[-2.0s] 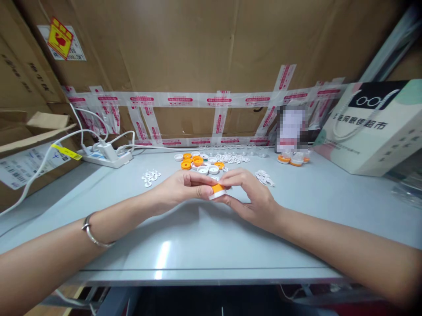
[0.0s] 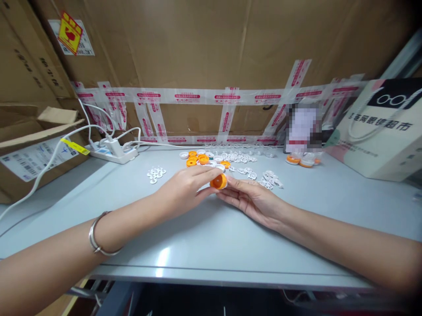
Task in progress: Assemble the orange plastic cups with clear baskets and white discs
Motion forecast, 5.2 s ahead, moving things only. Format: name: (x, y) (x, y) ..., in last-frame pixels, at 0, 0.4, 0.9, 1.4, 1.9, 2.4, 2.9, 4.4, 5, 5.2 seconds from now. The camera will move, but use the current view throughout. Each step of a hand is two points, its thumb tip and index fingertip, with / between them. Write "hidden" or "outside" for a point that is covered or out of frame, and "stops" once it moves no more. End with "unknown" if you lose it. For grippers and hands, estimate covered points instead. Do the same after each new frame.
orange plastic cup: (218, 182) (217, 183) (217, 183) (218, 179) (217, 177) (218, 182) (217, 180) (206, 166) (205, 200) (206, 201)
left hand: (217, 187)/(225, 177) (216, 189)/(220, 179) (215, 189)/(220, 182) (218, 186)/(222, 171) (220, 185)/(221, 173) (218, 189)/(223, 177) (220, 188)/(222, 177) (202, 166)/(214, 158) (211, 206)/(212, 194) (222, 194)/(222, 174)

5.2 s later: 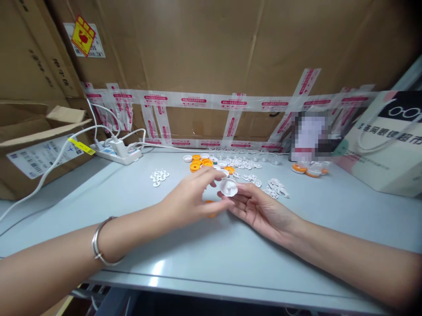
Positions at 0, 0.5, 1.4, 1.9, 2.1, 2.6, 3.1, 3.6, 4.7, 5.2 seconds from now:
round white plastic base: (228, 188) (235, 220) (236, 225) (236, 223) (235, 223) (234, 222) (234, 222) (234, 223) (230, 223) (229, 222)
left hand: (229, 202)/(229, 181) (238, 233)/(243, 218) (231, 222)/(234, 223) (229, 222)/(228, 223) (225, 219)/(226, 222) (227, 215)/(230, 220) (227, 219)/(230, 224) (229, 229)/(234, 220) (233, 231)/(229, 221) (232, 230)/(227, 221)
right hand: (234, 186)/(229, 185) (242, 222)/(242, 231) (240, 233)/(233, 216) (238, 230)/(235, 209) (239, 229)/(237, 209) (241, 230)/(238, 207) (240, 231)/(239, 210) (241, 230)/(238, 211) (239, 223)/(238, 224) (236, 228)/(235, 224)

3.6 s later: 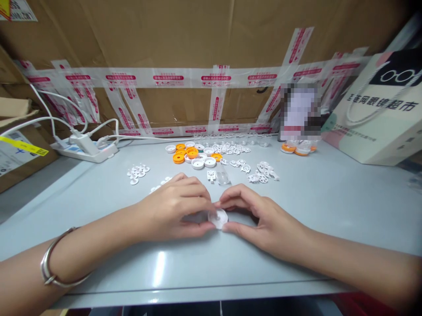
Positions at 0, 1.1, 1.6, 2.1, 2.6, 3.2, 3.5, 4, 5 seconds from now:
orange plastic cup: (190, 206) (190, 206) (190, 206) (190, 206) (190, 206) (190, 206) (189, 205) (200, 198) (213, 211)
round white plastic base: (218, 219) (215, 218) (214, 218) (214, 217) (215, 217) (213, 213) (213, 213) (212, 213) (213, 219)
left hand: (212, 227)/(217, 216) (217, 228)/(213, 216) (216, 227)/(211, 217) (216, 227)/(212, 217) (215, 226)/(214, 217) (211, 226)/(210, 200) (193, 220)/(200, 202) (200, 199)/(212, 189) (212, 219)/(227, 208)
right hand: (226, 226)/(222, 204) (224, 217)/(223, 218) (221, 224)/(220, 218) (218, 213)/(221, 212) (217, 219)/(220, 210) (223, 232)/(219, 204) (219, 232)/(213, 203) (215, 226)/(212, 211) (212, 228)/(215, 212)

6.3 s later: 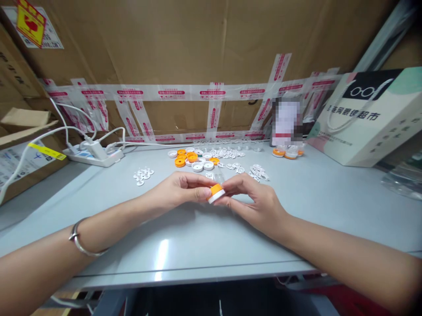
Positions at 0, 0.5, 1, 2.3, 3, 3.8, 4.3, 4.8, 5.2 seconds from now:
orange plastic cup: (216, 190) (216, 197) (209, 182) (210, 197) stops
round white plastic base: (218, 197) (220, 203) (217, 181) (212, 203) (209, 202) stops
small white lens basket: (210, 176) (210, 176) (210, 176) (210, 176) (210, 176) (208, 175) (207, 186) stops
left hand: (214, 195)/(222, 188) (214, 206)/(221, 192) (208, 191)/(216, 179) (211, 204)/(220, 193) (211, 205)/(208, 182) (212, 177)/(208, 172) (209, 189)/(209, 185) (208, 193)/(207, 194) (208, 193)/(209, 186)
right hand: (222, 202)/(221, 194) (223, 202)/(224, 206) (219, 187)/(209, 187) (215, 194)/(212, 200) (210, 201)/(210, 194) stops

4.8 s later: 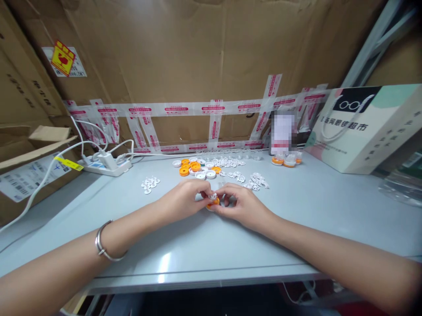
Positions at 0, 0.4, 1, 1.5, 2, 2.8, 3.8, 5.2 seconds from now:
orange plastic cup: (213, 204) (212, 202) (212, 203) (212, 203) (211, 198) (205, 190) (208, 182) (212, 174)
round white plastic base: (211, 210) (211, 209) (211, 209) (212, 209) (211, 203) hidden hidden (214, 179)
small white lens basket: (213, 196) (212, 195) (213, 197) (213, 196) (211, 191) (205, 184) (204, 175) (209, 165)
clear plastic cover: (217, 183) (217, 183) (216, 182) (209, 190) (208, 185) (203, 182) (202, 174) (208, 163)
left hand: (211, 199)/(210, 201) (210, 200)/(212, 193) (214, 185)/(222, 180) (205, 196)/(209, 183) (206, 189)/(209, 177) (207, 186)/(209, 182) (207, 178)/(201, 173) (211, 178)/(217, 175)
right hand: (213, 207)/(211, 202) (212, 207)/(211, 200) (212, 207)/(213, 202) (217, 210)/(210, 203) (213, 202)/(210, 197) (206, 194)/(207, 192) (209, 185)/(211, 181) (217, 175)/(214, 170)

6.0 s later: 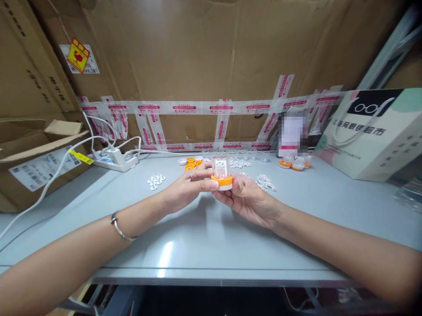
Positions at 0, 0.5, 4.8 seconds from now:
round white plastic base: (224, 187) (219, 180) hidden
left hand: (217, 185)/(230, 179) (217, 179)/(222, 174) (180, 163)/(183, 163)
right hand: (230, 180)/(215, 172) (224, 173)/(219, 169) (283, 220)/(271, 208)

